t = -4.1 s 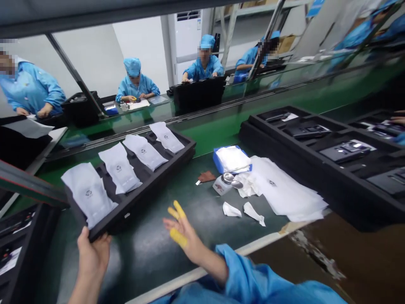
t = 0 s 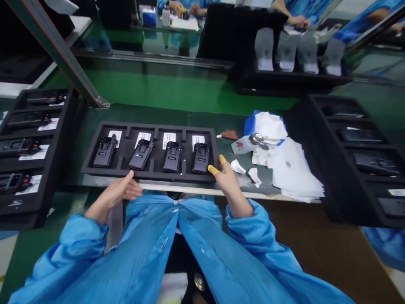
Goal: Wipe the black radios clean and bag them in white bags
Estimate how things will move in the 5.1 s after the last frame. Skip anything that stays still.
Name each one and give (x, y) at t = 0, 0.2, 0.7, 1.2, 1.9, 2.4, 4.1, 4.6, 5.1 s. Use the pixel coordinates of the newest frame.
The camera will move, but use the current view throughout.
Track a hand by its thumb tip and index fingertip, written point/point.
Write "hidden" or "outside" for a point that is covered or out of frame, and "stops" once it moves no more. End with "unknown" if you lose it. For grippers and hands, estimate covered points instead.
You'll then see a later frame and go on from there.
black radio: (171, 157) (172, 158) (172, 158) (169, 152) (174, 155) (174, 162) (174, 140) (174, 134) (173, 134)
black radio: (201, 158) (199, 158) (199, 158) (193, 152) (191, 153) (203, 157) (203, 144) (199, 137) (197, 136)
left hand: (138, 171)/(136, 183) (149, 175)/(143, 178) (177, 167)/(175, 144) (176, 157)/(175, 149) (181, 166)/(171, 147) (173, 167)/(173, 149) (180, 146)/(174, 127) (170, 136)/(167, 125) (152, 164)/(141, 137)
right hand: (208, 164)/(213, 153) (214, 170)/(217, 158) (195, 172)/(202, 168) (191, 167)/(190, 156) (183, 162)/(202, 140) (199, 167)/(209, 154) (203, 146)/(208, 133) (201, 139)/(205, 126) (164, 158)/(160, 148)

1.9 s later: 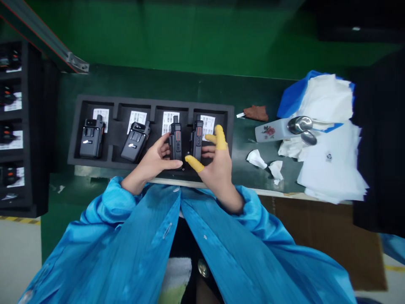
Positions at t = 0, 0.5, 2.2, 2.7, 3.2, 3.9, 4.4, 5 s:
black radio: (92, 138) (92, 138) (92, 138) (92, 138) (92, 138) (92, 138) (95, 137) (100, 138)
black radio: (135, 142) (135, 142) (135, 142) (135, 142) (141, 137) (130, 138) (136, 138) (147, 141)
black radio: (176, 142) (175, 151) (174, 125) (176, 114) (180, 113) stops
black radio: (197, 142) (212, 148) (214, 129) (210, 116) (215, 116) stops
left hand: (182, 163)/(171, 132) (172, 159)/(172, 140) (180, 139)/(174, 107) (169, 118)/(166, 101) (149, 152)/(132, 119) (111, 140)/(96, 123) (109, 150)/(84, 126) (111, 154)/(108, 127)
right hand: (185, 156)/(214, 124) (205, 162)/(221, 145) (214, 135)/(222, 113) (212, 120)/(221, 100) (160, 152)/(155, 137) (120, 161)/(130, 135) (120, 164)/(136, 131) (128, 166)/(140, 135)

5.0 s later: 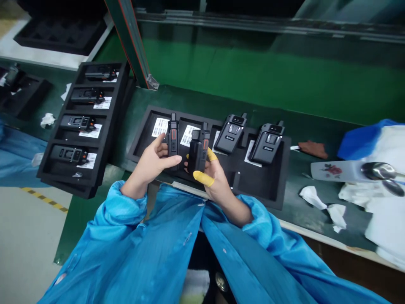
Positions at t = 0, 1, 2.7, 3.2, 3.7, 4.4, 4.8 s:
black radio: (173, 142) (177, 152) (165, 117) (170, 119) (175, 121) stops
black radio: (199, 152) (218, 158) (208, 130) stops
small white wiping cloth: (337, 216) (337, 216) (337, 216) (344, 213) (361, 215) (301, 214) (283, 208)
left hand: (184, 158)/(173, 134) (181, 148)/(181, 145) (168, 129)/(153, 113) unknown
right hand: (192, 172)/(200, 146) (224, 164)/(219, 149) (248, 175)/(237, 162) (358, 224)/(352, 213) outside/(384, 223) (351, 230)/(340, 220) (314, 225)/(319, 220)

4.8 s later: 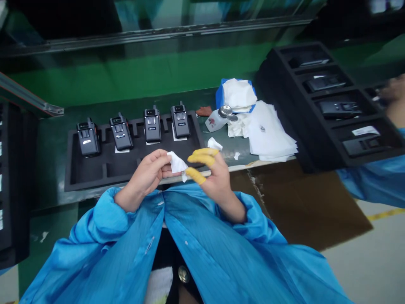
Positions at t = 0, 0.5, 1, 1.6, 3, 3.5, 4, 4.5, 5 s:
small white wiping cloth: (177, 164) (172, 171) (167, 174) (174, 171) (171, 171) (167, 172) (150, 185) (141, 179) (126, 172)
left hand: (174, 155)/(167, 158) (174, 171)/(165, 155) (164, 170)/(156, 159) (160, 164)/(154, 153) (156, 166)/(146, 146) (158, 175)/(155, 174) (153, 184)/(144, 179) (132, 187)/(126, 185) (110, 177)/(115, 174)
right hand: (188, 165)/(191, 160) (170, 166)/(175, 168) (168, 173)/(172, 171) (185, 163)/(185, 161) (182, 166)/(182, 152) (176, 174)/(179, 168) (154, 188)/(154, 167) (147, 180)/(161, 170) (120, 172)/(131, 147)

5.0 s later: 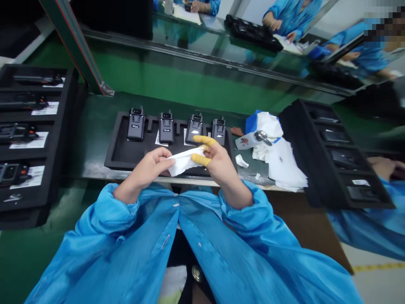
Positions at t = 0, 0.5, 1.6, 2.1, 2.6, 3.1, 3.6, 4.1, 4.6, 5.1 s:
black radio: (136, 124) (136, 124) (136, 124) (139, 119) (145, 133) (151, 141) (149, 140) (148, 140) (141, 127) (135, 121)
small white wiping cloth: (185, 160) (169, 153) (279, 134) (264, 139) (214, 123) (151, 130) (148, 132) (148, 129) (178, 132) (193, 138)
left hand: (182, 160)/(174, 160) (168, 144)/(172, 149) (152, 125)/(144, 115) (150, 125)/(132, 106) (148, 140)/(146, 118) (151, 146)/(155, 127) (149, 147)/(154, 127) (149, 146)/(154, 127) (147, 133)/(140, 110) (172, 128)/(161, 106)
right hand: (189, 159)/(192, 140) (176, 147)/(166, 144) (278, 137)/(273, 135) (269, 146)/(267, 147) (219, 127)/(214, 123) (162, 132)/(155, 137) (158, 132)/(150, 141) (158, 129)/(153, 137) (188, 135)/(180, 138) (202, 143)/(196, 146)

